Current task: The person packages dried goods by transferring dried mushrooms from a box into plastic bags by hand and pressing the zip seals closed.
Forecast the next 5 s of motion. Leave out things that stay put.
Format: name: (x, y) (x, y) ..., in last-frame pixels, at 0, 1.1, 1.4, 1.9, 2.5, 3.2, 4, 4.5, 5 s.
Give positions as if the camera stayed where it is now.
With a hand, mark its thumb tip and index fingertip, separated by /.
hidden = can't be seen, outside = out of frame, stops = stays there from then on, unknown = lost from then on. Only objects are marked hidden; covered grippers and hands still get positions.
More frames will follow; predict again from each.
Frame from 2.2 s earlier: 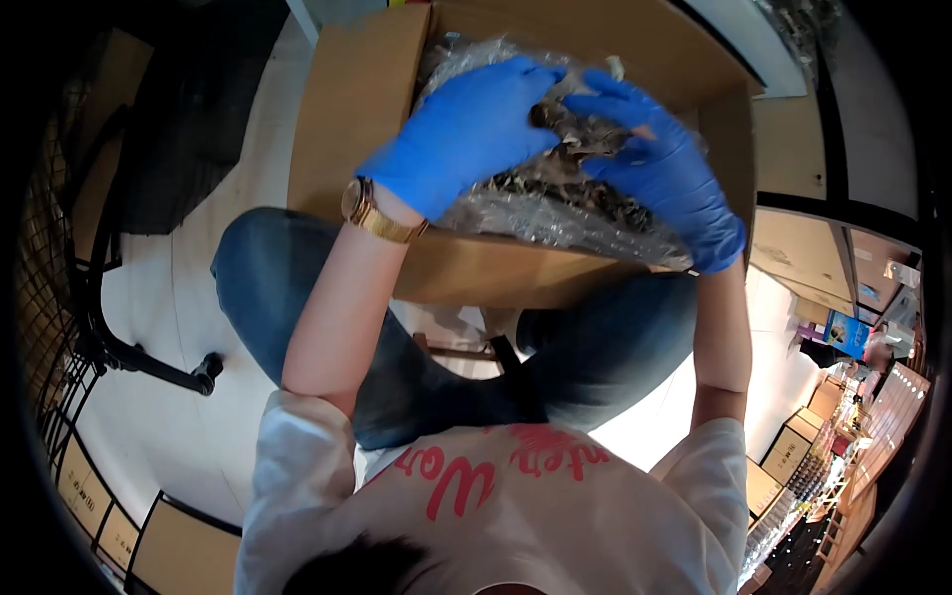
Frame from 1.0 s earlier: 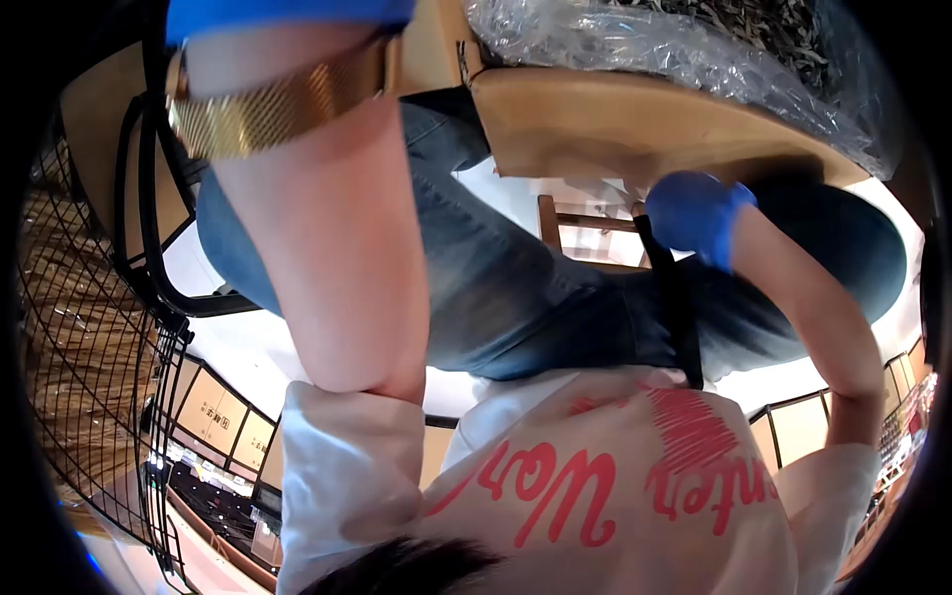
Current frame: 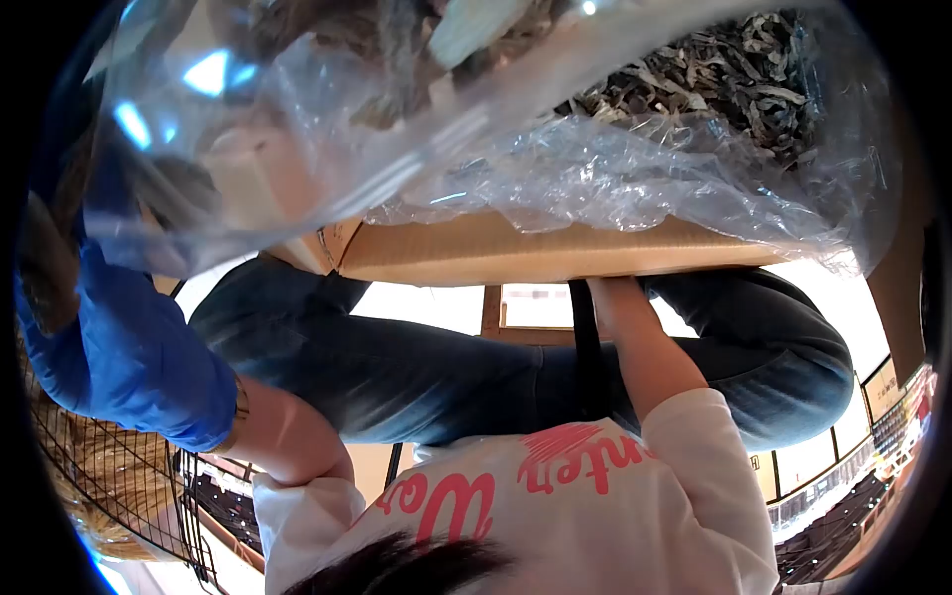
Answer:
clear zip bag of dried mushrooms: (357, 82) (342, 89) (329, 77) (345, 85) (360, 377) (373, 319) (405, 418) (375, 142) (582, 350)
right hand: (551, 241)/(549, 236) (556, 231)/(555, 227) (556, 227)/(555, 223) (565, 233)/(565, 226) (523, 481)/(473, 465) (773, 324)/(778, 289) (762, 99)/(757, 43) (757, 101)/(758, 78) unknown

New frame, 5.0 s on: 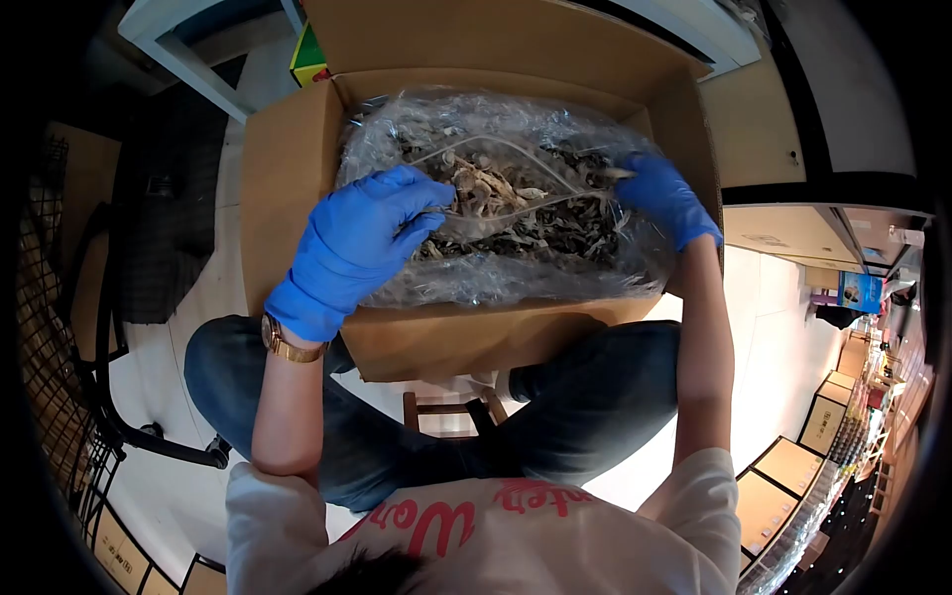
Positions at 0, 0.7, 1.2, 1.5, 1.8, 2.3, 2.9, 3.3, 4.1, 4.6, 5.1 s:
clear zip bag of dried mushrooms: (498, 190) (472, 212) (489, 206) (505, 195) (504, 234) (494, 238) (485, 248) (490, 243) (492, 243) (483, 238) (487, 217)
long pale dried mushroom slice: (614, 174) (511, 187) hidden hidden hidden hidden hidden hidden hidden hidden hidden
left hand: (433, 217)/(450, 193) (430, 236)/(438, 210) (439, 231)/(443, 222) (449, 206)/(439, 117) (452, 255)/(453, 213) (457, 247)/(457, 228) (463, 242)/(459, 233) (458, 239)/(451, 229) (473, 247)/(463, 239) (462, 242)/(451, 230) (398, 188)/(406, 171)
right hand: (620, 188)/(621, 178) (516, 208)/(506, 173) (551, 215)/(539, 172) (579, 229)/(576, 207) (567, 243)/(557, 218) (535, 234)/(519, 205) (515, 241)/(505, 228) (524, 242)/(522, 227) (515, 241)/(517, 240) (515, 240)/(511, 229) (596, 197)/(602, 188)

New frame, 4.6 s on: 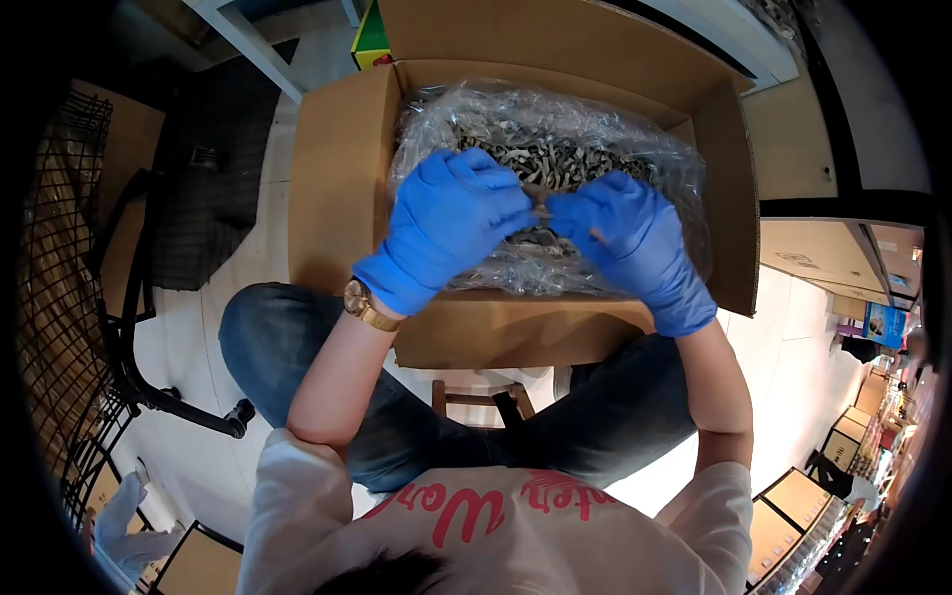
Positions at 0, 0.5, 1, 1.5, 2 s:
clear zip bag of dried mushrooms: (541, 220) (547, 200) (560, 226) (557, 220) (575, 217)
left hand: (521, 221)/(512, 209) (465, 164)/(475, 149) (523, 220)/(534, 193) (523, 216)/(518, 209) (502, 195)/(497, 188)
right hand: (570, 225)/(568, 214) (647, 193)/(653, 184) (594, 232)/(601, 220) (594, 222)/(593, 211) (655, 199)/(655, 187)

